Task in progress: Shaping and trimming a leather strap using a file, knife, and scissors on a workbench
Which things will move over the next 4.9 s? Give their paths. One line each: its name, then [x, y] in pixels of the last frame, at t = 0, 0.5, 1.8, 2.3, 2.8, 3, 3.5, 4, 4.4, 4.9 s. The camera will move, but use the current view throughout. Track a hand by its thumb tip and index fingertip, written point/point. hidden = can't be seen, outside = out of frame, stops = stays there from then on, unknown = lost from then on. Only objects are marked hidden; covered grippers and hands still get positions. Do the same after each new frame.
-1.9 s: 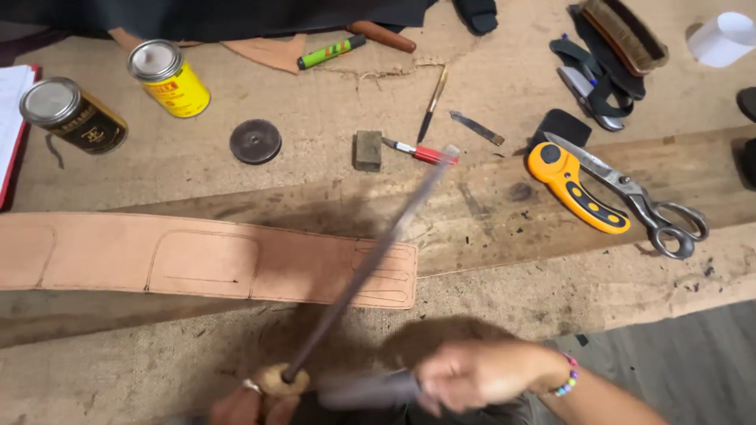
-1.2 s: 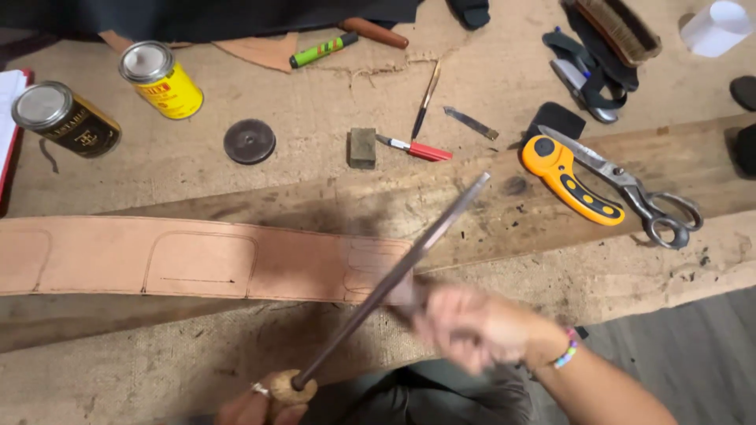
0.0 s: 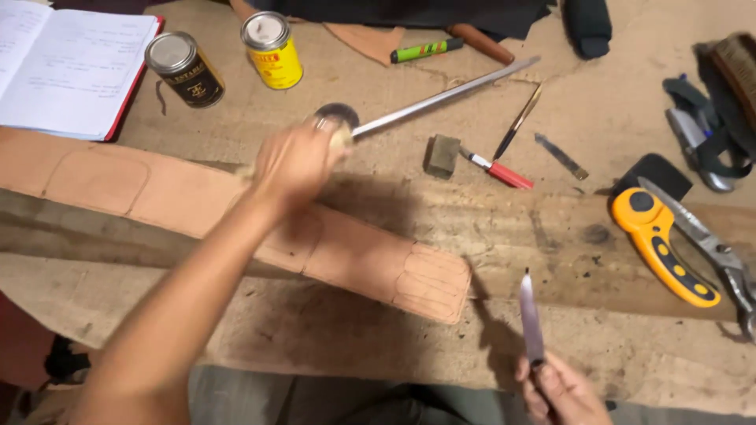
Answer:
honing steel with cream handle: [384, 122] [422, 87] [413, 88] stops
small steel knife: [536, 352] [584, 361] hidden hidden [660, 325] [579, 318] [313, 296] [280, 316] [284, 320] [277, 320]
wide tan stitched leather strap: [183, 198] [183, 198] [219, 249] [277, 276] [307, 303] [306, 313] [265, 349] [259, 358] stops
left hand: [343, 150]/[332, 151] [392, 105]/[390, 87] [313, 327]/[320, 304] [305, 326]/[316, 309] [312, 313]/[315, 296] [307, 327]/[317, 310] [272, 375]/[289, 351] [260, 385]/[278, 368] stops
right hand: [542, 370]/[519, 374] [568, 369]/[563, 354] unknown

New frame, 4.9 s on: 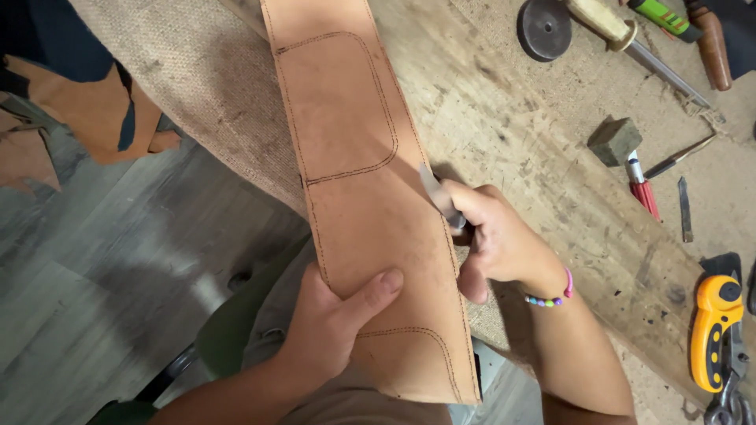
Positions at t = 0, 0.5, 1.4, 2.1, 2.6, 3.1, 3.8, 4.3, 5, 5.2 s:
small steel knife: [452, 216] [452, 223] [456, 232] [464, 236] [487, 231] [506, 206] [443, 224] [449, 230] [453, 225] [454, 235]
left hand: [396, 274]/[399, 254] [396, 275]/[394, 253] [398, 274]/[394, 249] [409, 274]/[405, 253] [407, 260]/[403, 230] [405, 264]/[406, 242] [381, 270]/[392, 254] [391, 272]/[392, 255] [393, 269]/[389, 239] [394, 267]/[393, 243]
right hand: [489, 289]/[449, 225] [491, 282]/[441, 239] [493, 287]/[454, 248] [499, 286]/[447, 256] [462, 254]/[461, 241] [515, 203]/[506, 202] [479, 301]/[466, 228] [483, 304]/[449, 250] [485, 302]/[471, 239] [484, 297]/[429, 250]

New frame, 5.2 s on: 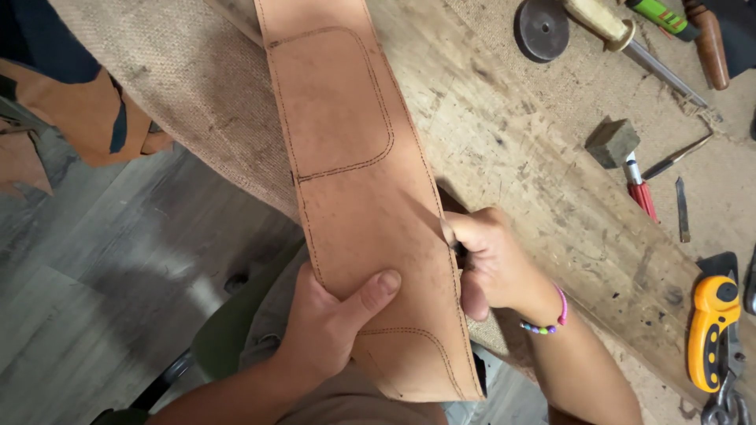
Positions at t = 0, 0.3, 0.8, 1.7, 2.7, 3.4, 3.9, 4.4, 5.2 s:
small steel knife: [452, 242] [458, 253] [456, 223] [455, 239] [545, 236] [540, 402] [520, 389] [502, 368] [514, 386]
wide tan stitched leather strap: [374, 238] [376, 235] [376, 230] [378, 231] [376, 225] [453, 281] [455, 286] [438, 270] [439, 286]
left hand: [392, 275]/[391, 249] [395, 270]/[391, 246] [394, 268]/[393, 243] [393, 269]/[386, 236] [384, 259]/[383, 236] [387, 152]/[403, 128] [395, 165]/[390, 104] [380, 175]/[378, 120] [428, 229]/[421, 204]
right hand: [483, 308]/[427, 256] [479, 298]/[464, 271] [494, 300]/[458, 234] [489, 299]/[460, 254] [508, 250]/[492, 257] [505, 402]/[505, 400] [491, 384]/[490, 385] [512, 328]/[499, 341] [486, 391]/[480, 379]

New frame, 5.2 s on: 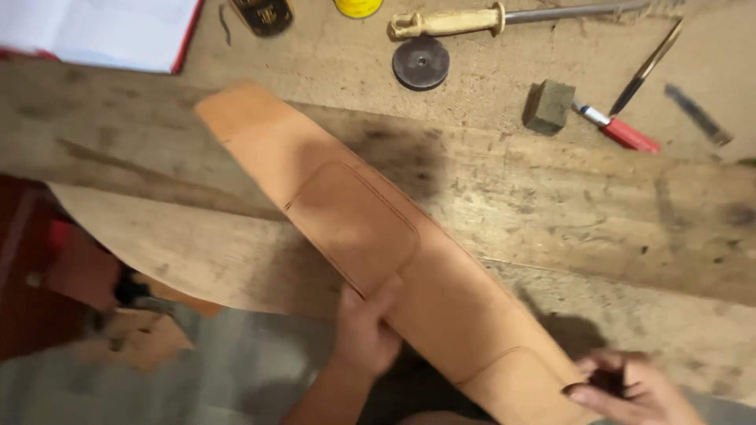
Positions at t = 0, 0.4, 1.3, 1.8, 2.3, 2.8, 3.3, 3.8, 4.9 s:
small steel knife: [607, 380] [605, 319] [418, 264] [433, 279] [420, 284] [408, 292] [420, 282] [414, 288] [408, 266]
wide tan stitched leather strap: [455, 309] [458, 355] [420, 410] [386, 421] [391, 419] [409, 416] [407, 416] [422, 413] [427, 401]
left hand: [392, 273]/[386, 252] [430, 320]/[430, 294] [399, 380]/[415, 326] [365, 394]/[401, 331] [376, 390]/[403, 326] [393, 379]/[402, 318] [393, 387]/[408, 327] [405, 379]/[407, 321] [405, 364]/[413, 324]
right hand: [575, 395]/[565, 384] [597, 294]/[593, 285] [441, 331]/[445, 262] [432, 316]/[415, 293] [432, 334]/[408, 301] [423, 346]/[405, 316] [430, 333]/[410, 297] [427, 341]/[401, 301] [439, 324]/[434, 274]

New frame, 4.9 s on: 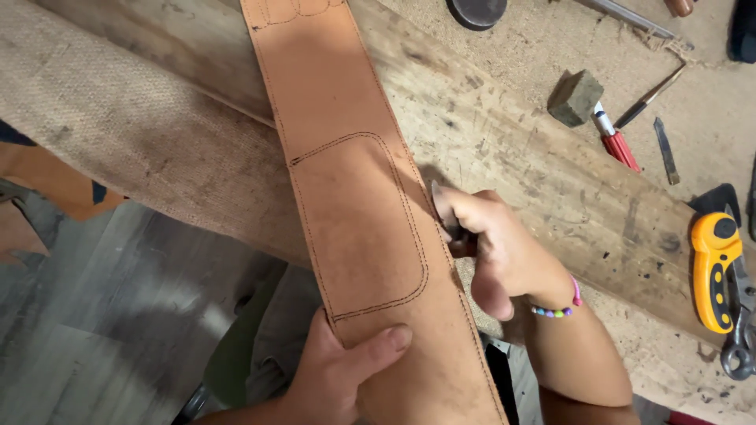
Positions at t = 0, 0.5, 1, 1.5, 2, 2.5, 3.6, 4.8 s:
small steel knife: [450, 224] [437, 226] [442, 246] [424, 240] [450, 257] [471, 230] [469, 245] [474, 272]
wide tan stitched leather strap: [416, 372] [403, 366] [411, 360] [393, 364] [403, 364] [410, 360] [423, 361] [425, 365]
left hand: [402, 331]/[406, 286] [390, 330]/[387, 276] [401, 327]/[409, 282] [385, 326]/[382, 274] [392, 334]/[389, 280] [404, 323]/[383, 251] [414, 334]/[423, 295] [418, 336]/[426, 290]
right hand: [511, 302]/[457, 239] [501, 312]/[386, 243] [496, 300]/[403, 272] [444, 280]/[378, 254] [510, 297]/[413, 286] [417, 260]/[418, 241] [497, 302]/[451, 263] [496, 288]/[496, 274]

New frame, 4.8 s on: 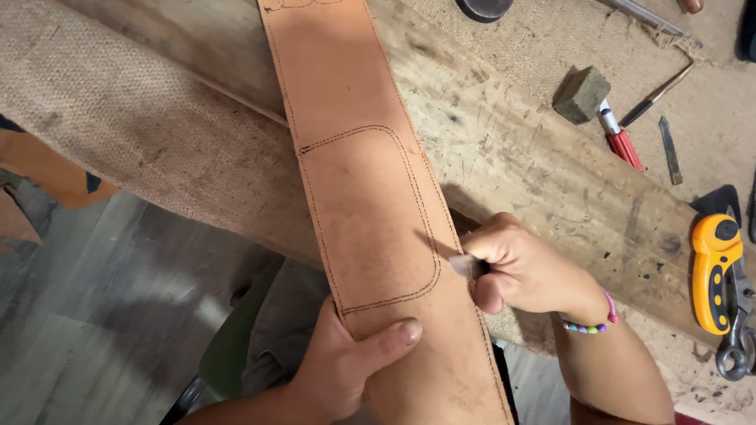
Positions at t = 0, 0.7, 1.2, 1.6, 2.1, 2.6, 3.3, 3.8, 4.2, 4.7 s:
small steel knife: [475, 267] [532, 89] [476, 235] [480, 248] [483, 260] [489, 271] [494, 302] [524, 229] [584, 161] [524, 283]
wide tan stitched leather strap: [423, 360] [422, 345] [425, 345] [424, 350] [426, 349] [428, 351] [421, 341] [427, 318] [430, 323] [452, 319]
left hand: [416, 331]/[425, 284] [408, 313]/[407, 262] [415, 314]/[415, 280] [414, 319]/[416, 280] [414, 317]/[412, 280] [414, 319]/[419, 272] [409, 310]/[412, 266] [413, 290]/[411, 246] [409, 290]/[411, 260] [336, 108]/[341, 66]
right hand: [497, 283]/[497, 270] [489, 84]/[512, 107] [484, 331]/[478, 258] [473, 332]/[489, 277] [476, 329]/[494, 282] [462, 322]/[500, 289] [506, 343]/[471, 322] [479, 291]/[499, 242] [541, 174]/[547, 191] [475, 293]/[487, 294]

